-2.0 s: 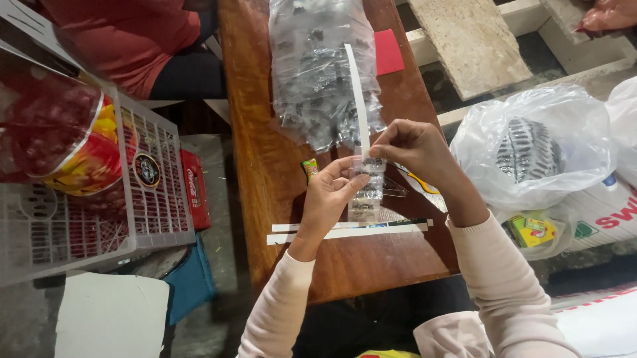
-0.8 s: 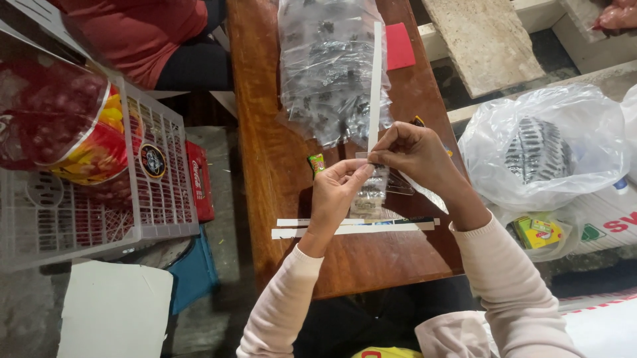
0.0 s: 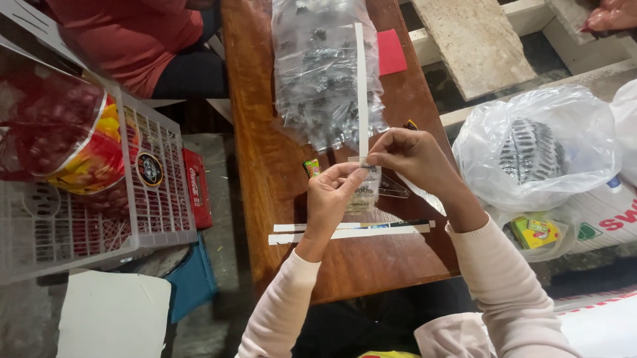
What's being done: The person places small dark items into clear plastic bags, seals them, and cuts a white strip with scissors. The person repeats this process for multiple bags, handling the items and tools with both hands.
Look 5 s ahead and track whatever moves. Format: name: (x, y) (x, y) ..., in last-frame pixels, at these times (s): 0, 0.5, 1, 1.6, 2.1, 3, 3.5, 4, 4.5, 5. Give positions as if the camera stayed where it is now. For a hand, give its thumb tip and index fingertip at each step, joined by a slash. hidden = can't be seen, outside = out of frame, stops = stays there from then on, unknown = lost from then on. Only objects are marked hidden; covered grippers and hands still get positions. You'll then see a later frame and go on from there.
white strip with attached sachets: (363, 149) (358, 148) (358, 149) (363, 147) (375, 143) (375, 155) (279, 133) (209, 144) (179, 156) (220, 145)
yellow and black stapler: (412, 126) (414, 122) (416, 119) (396, 156) (385, 169) (377, 168) (409, 129) (423, 144) stops
left hand: (366, 174)/(363, 168) (358, 172)/(357, 166) (359, 173)/(358, 166) (366, 172)/(365, 164) (364, 176)/(365, 167) (356, 178)/(359, 167) (294, 151)/(292, 142) (221, 157)/(225, 155) (190, 163)/(192, 161) (230, 156)/(233, 152)
right hand: (363, 160)/(367, 153) (383, 135)/(385, 131) (413, 132)/(419, 117) (382, 179)/(377, 147) (367, 192)/(367, 165) (358, 183)/(357, 163) (398, 141)/(404, 119) (357, 144)/(351, 128) (322, 148)/(331, 150) (355, 165)/(353, 166)

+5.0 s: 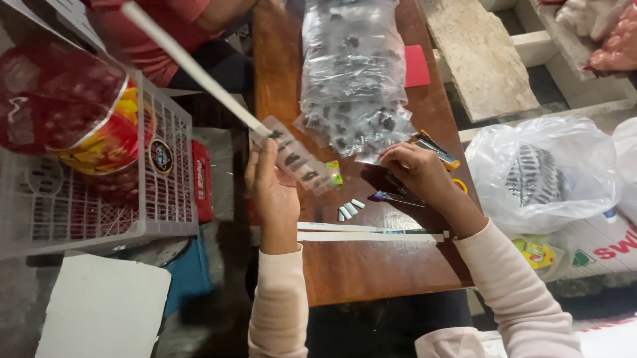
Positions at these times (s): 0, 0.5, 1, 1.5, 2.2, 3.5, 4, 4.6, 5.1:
white strip with attached sachets: (261, 129) (356, 139) (385, 141) (366, 137) (374, 146) (362, 142) (364, 145) (365, 147) (360, 149)
small clear plastic sachet: (373, 155) (397, 152) (388, 162) (401, 153) (430, 125) (394, 149) (371, 164) (379, 168) (450, 114)
left hand: (269, 141)/(271, 138) (360, 162)/(359, 156) (385, 169)/(384, 163) (368, 162)/(372, 160) (376, 161)/(372, 154) (393, 171)/(392, 168) (363, 150)/(364, 150) (381, 160)/(377, 160) (365, 157)/(367, 159)
right hand: (384, 165)/(382, 164) (409, 145)/(415, 142) (395, 142)/(409, 130) (411, 136)/(424, 127) (438, 117)/(453, 98) (399, 142)/(407, 124) (379, 168)/(380, 149) (381, 159)/(385, 157) (459, 117)/(456, 123)

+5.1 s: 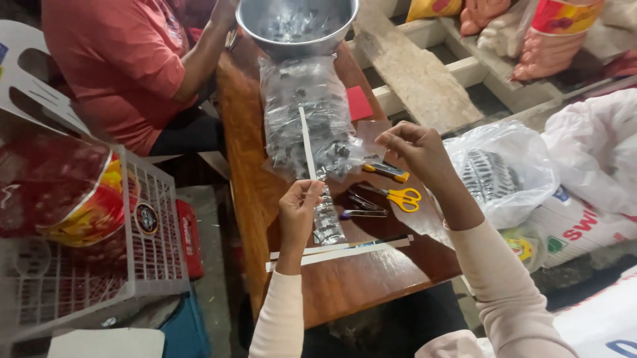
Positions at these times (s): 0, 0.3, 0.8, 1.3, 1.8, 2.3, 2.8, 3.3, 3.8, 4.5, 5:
white strip with attached sachets: (314, 177) (310, 181) (312, 175) (318, 163) (317, 155) (314, 156) (314, 157) (315, 169) (321, 175) (324, 172) (321, 168)
small clear plastic sachet: (372, 137) (356, 154) (382, 123) (382, 127) (378, 119) (375, 117) (374, 118) (404, 91) (425, 101) (426, 112) (395, 98)
left hand: (318, 183)/(321, 185) (324, 183)/(326, 185) (329, 185)/(325, 190) (334, 182)/(331, 185) (332, 179)/(331, 183) (333, 182)/(332, 185) (334, 183)/(333, 187) (341, 189)/(337, 191) (347, 194)/(344, 197) (351, 198)/(355, 202) (336, 187)/(343, 193)
right hand: (379, 138)/(379, 143) (364, 145)/(363, 149) (389, 113)/(387, 116) (381, 129)/(385, 132) (375, 112)/(381, 119) (370, 111)/(376, 117) (372, 123)/(378, 112) (411, 79)/(417, 79) (426, 96)/(429, 101) (432, 106)/(433, 107) (400, 96)/(401, 104)

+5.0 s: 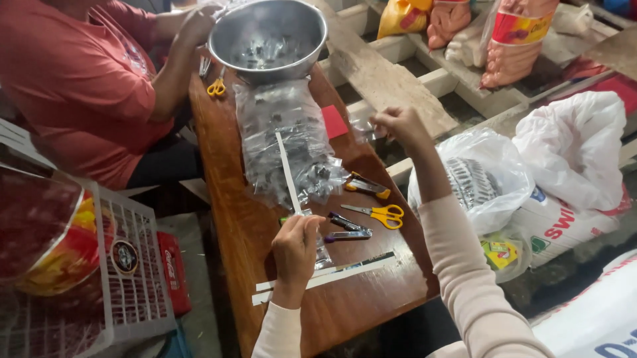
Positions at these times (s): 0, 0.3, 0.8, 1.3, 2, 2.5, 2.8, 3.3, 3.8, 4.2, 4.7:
white strip with attached sachets: (296, 204) (289, 198) (281, 194) (279, 194) (263, 214) stops
small clear plastic sachet: (365, 126) (361, 142) (348, 145) (347, 147) stops
small clear plastic sachet: hidden hidden hidden hidden hidden (321, 190) (318, 212) (313, 217) (302, 223) (310, 223) (312, 217)
left hand: (315, 218)/(324, 222) (316, 218)/(323, 222) (317, 217)/(321, 223) (297, 211)/(306, 218) (265, 211)/(273, 209) (296, 213)/(295, 209) (298, 213)/(305, 205) (307, 215)/(309, 213) (295, 215)/(298, 208) (293, 215)/(303, 202) (307, 216)/(302, 206)
right hand: (372, 120)/(374, 128) (368, 140)/(372, 142) (352, 140)/(356, 143) (348, 144)/(358, 141) (325, 204)/(323, 181) (329, 187)/(322, 184) (322, 199)/(318, 196) (315, 216)/(309, 196) (320, 215)/(309, 221) (316, 219)/(311, 217) (315, 212)/(316, 211)

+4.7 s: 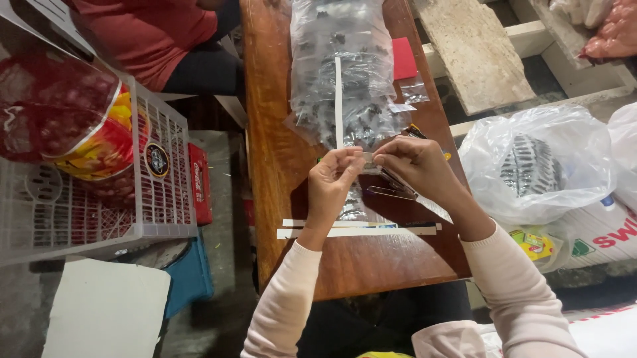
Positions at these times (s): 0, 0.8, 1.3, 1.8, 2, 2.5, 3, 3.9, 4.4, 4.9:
white strip with attached sachets: (339, 141) (339, 141) (359, 147) (389, 134) (400, 134) (410, 133) (394, 141) (394, 133) stops
small clear plastic sachet: (368, 163) (377, 152) (373, 155) (381, 160) (379, 166) stops
left hand: (363, 160)/(360, 148) (333, 154)/(326, 156) (350, 155)/(339, 158) (350, 150)/(349, 152) (363, 157)/(362, 157) (364, 159)/(369, 159) (373, 161)/(375, 159) (375, 166)/(372, 161) (378, 169)/(374, 162) (374, 159)/(378, 157)
right hand: (374, 158)/(375, 157) (385, 144)/(383, 143) (383, 147)/(381, 147) (389, 153)/(387, 155) (383, 157)/(382, 159) (383, 160)/(380, 161) (383, 151)/(380, 151) (388, 142)/(382, 148) (378, 155)/(377, 153) (380, 152)/(379, 152)

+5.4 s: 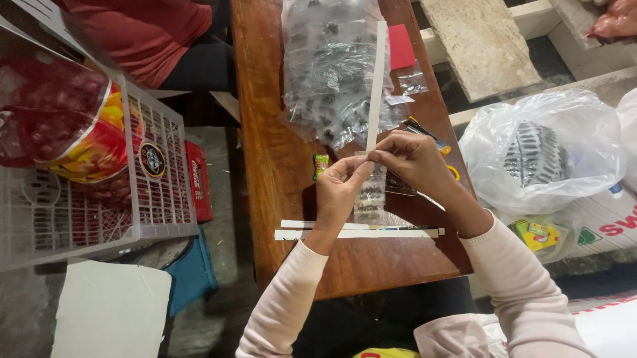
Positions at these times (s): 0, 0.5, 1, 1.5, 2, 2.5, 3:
white strip with attached sachets: (371, 147) (371, 147) (369, 148) (351, 144) (358, 148) (378, 148) (388, 149)
purple stapler: (400, 186) (400, 186) (400, 186) (390, 177) (410, 140) (407, 163) (402, 167)
small clear plastic sachet: (370, 166) (372, 166) (371, 165) (355, 156) (362, 161) (374, 170) (375, 174)
left hand: (373, 165)/(370, 161) (375, 165)/(372, 160) (374, 165)/(370, 161) (356, 155)/(353, 152) (365, 158)/(362, 155) (382, 170)/(379, 164) (386, 173)/(383, 166)
right hand: (372, 155)/(372, 154) (372, 158)/(371, 153) (382, 154)/(379, 148) (384, 199)/(392, 160) (402, 167)/(399, 131) (388, 195)/(383, 143) (378, 199)/(380, 156)

